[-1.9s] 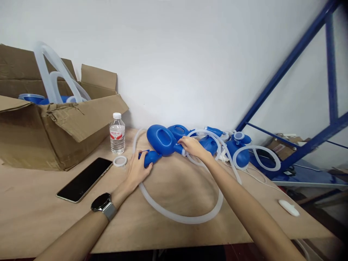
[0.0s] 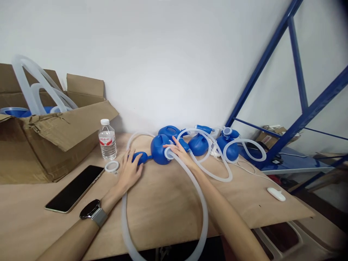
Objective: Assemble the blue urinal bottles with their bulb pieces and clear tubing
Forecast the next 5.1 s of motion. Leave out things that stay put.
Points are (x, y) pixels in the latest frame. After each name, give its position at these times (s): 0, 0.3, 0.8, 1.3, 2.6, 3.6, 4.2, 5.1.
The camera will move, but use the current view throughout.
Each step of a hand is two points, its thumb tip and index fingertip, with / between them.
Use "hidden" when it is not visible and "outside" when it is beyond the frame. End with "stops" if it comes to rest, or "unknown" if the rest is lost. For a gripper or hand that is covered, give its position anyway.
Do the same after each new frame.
blue urinal bottle: (160, 149) (158, 149) (162, 148) (162, 152) (162, 147) (162, 167) (166, 169) (166, 169)
clear tube with connector cap: (204, 221) (206, 211) (210, 201) (225, 213) (124, 228) stops
white plastic ring: hidden hidden hidden (166, 155) (172, 152) (150, 162) (155, 160) (152, 160)
left hand: (141, 163)/(142, 155) (167, 167)/(164, 145) (170, 162)/(169, 147) (168, 161)/(166, 145) (170, 156)/(166, 160) (153, 164)/(151, 156) (159, 160)/(160, 154) (163, 161)/(162, 152)
right hand: (171, 146)/(170, 135) (170, 141)/(167, 141) (176, 142)/(173, 139) (190, 141)/(184, 139) (156, 158)/(158, 147) (162, 164)/(161, 150) (160, 162)/(165, 153) (162, 159)/(167, 154)

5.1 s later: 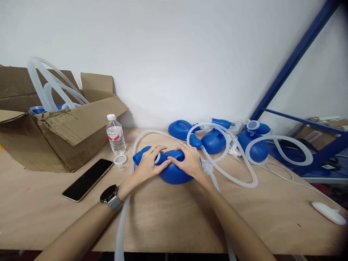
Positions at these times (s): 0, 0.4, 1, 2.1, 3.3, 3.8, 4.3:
blue urinal bottle: (173, 167) (167, 152) (161, 140) stops
blue bulb piece with handle: (141, 155) (141, 155) (145, 145) (177, 169) (161, 166) stops
white plastic ring: (157, 157) (156, 154) (163, 140) stops
left hand: (169, 159)/(168, 149) (165, 157)/(160, 143) (154, 154)/(155, 140) (167, 151)/(164, 147) (158, 152)/(159, 158) unknown
right hand: (168, 156)/(175, 151) (182, 153)/(182, 143) (176, 164)/(174, 152) (184, 154)/(185, 147) (200, 144)/(194, 145) (190, 155)/(188, 157) (169, 176)/(168, 154)

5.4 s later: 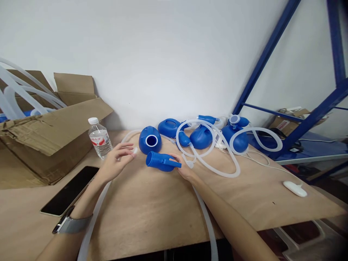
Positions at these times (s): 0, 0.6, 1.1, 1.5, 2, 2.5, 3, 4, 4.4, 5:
blue bulb piece with handle: (162, 162) (164, 166) (164, 165) (164, 166) (163, 171) (162, 166) (158, 159) (175, 153) stops
clear tube with connector cap: (89, 236) (89, 236) (89, 236) (89, 236) (89, 236) (89, 236) (89, 236) (91, 229) (92, 228) (96, 229)
white plastic ring: (134, 151) (153, 161) (152, 162) (152, 164) (150, 171) (148, 164) (145, 161) (169, 141) stops
left hand: (136, 153)/(134, 157) (154, 165)/(154, 154) (153, 164)/(153, 157) (155, 166)/(155, 159) (161, 172)/(159, 157) (157, 165)/(155, 153) (155, 162)/(150, 154) (117, 160)/(116, 160) (115, 155)/(115, 149) (128, 157)/(126, 150)
right hand: (167, 159)/(164, 156) (167, 160)/(165, 166) (170, 157)/(170, 165) (168, 157)/(167, 163) (165, 159)/(162, 164) unknown

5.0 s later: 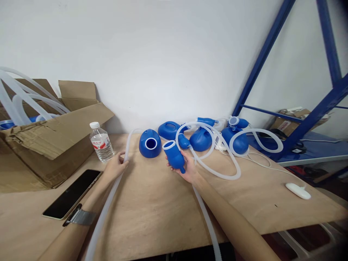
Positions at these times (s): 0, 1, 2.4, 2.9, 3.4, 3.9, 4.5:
blue bulb piece with handle: (175, 156) (178, 159) (173, 172) (174, 164) (169, 159) stops
clear tube with connector cap: (96, 232) (109, 189) stops
white plastic ring: (169, 145) (174, 146) (164, 160) (168, 151) (165, 148) stops
clear plastic cap: hidden hidden (168, 157) (168, 149) (165, 146) stops
left hand: (128, 160)/(126, 153) (133, 164)/(135, 161) (172, 156)/(174, 147) (165, 157)/(165, 152) (158, 159)/(156, 155) (157, 160)/(159, 156) (159, 161)/(159, 159)
right hand: (179, 149)/(169, 152) (181, 149)/(167, 158) (172, 154)/(162, 169) (177, 150)/(160, 163) (166, 164)/(167, 149) stops

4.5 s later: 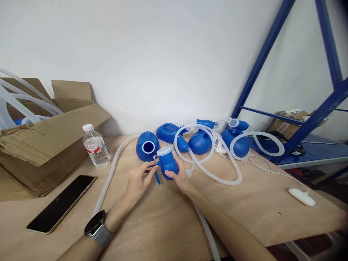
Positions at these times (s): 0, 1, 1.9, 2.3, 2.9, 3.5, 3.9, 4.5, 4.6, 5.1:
blue urinal bottle: (147, 146) (147, 146) (144, 157) (136, 160) (136, 163) stops
blue bulb piece with handle: (168, 164) (161, 170) (165, 183) stops
clear tube with connector cap: (100, 202) (100, 202) (137, 229) (124, 217) (142, 222) (145, 227) (146, 229) (141, 222) (140, 221) (139, 221)
clear plastic cap: (164, 151) (153, 160) (162, 168) stops
white plastic ring: (148, 147) (148, 147) (166, 149) (162, 146) (162, 147) hidden hidden hidden hidden hidden
left hand: (156, 167)/(157, 164) (150, 165)/(147, 174) (162, 157)/(162, 146) (155, 155)/(152, 147) (154, 155)/(147, 142) (154, 156)/(154, 138) (155, 155)/(154, 142) (154, 154)/(153, 144) (152, 152)/(154, 146) (151, 151)/(156, 148)
right hand: (164, 170)/(168, 153) (177, 176)/(180, 159) (185, 139)/(177, 134) (176, 136)/(170, 135) (164, 147)/(162, 146) (156, 151)/(156, 137) (154, 154)/(155, 138) (155, 152)/(155, 137) (155, 152)/(154, 138) (151, 147)/(153, 144)

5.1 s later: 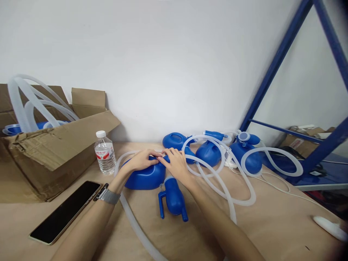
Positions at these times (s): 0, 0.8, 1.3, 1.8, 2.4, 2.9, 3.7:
clear tube with connector cap: (144, 239) (145, 243) (145, 243) (147, 245) (148, 248) (149, 248) (146, 243)
left hand: (160, 160)/(164, 158) (161, 160)/(164, 157) (161, 162)/(163, 157) (157, 161)/(162, 159) (158, 161)/(160, 159) (159, 161)/(158, 159) (172, 155)/(161, 163)
right hand: (159, 156)/(161, 154) (163, 150)/(163, 150) (162, 156)/(163, 154) (162, 155)/(161, 155) (162, 155)/(161, 155) (162, 156)/(161, 153) (174, 157)/(167, 156)

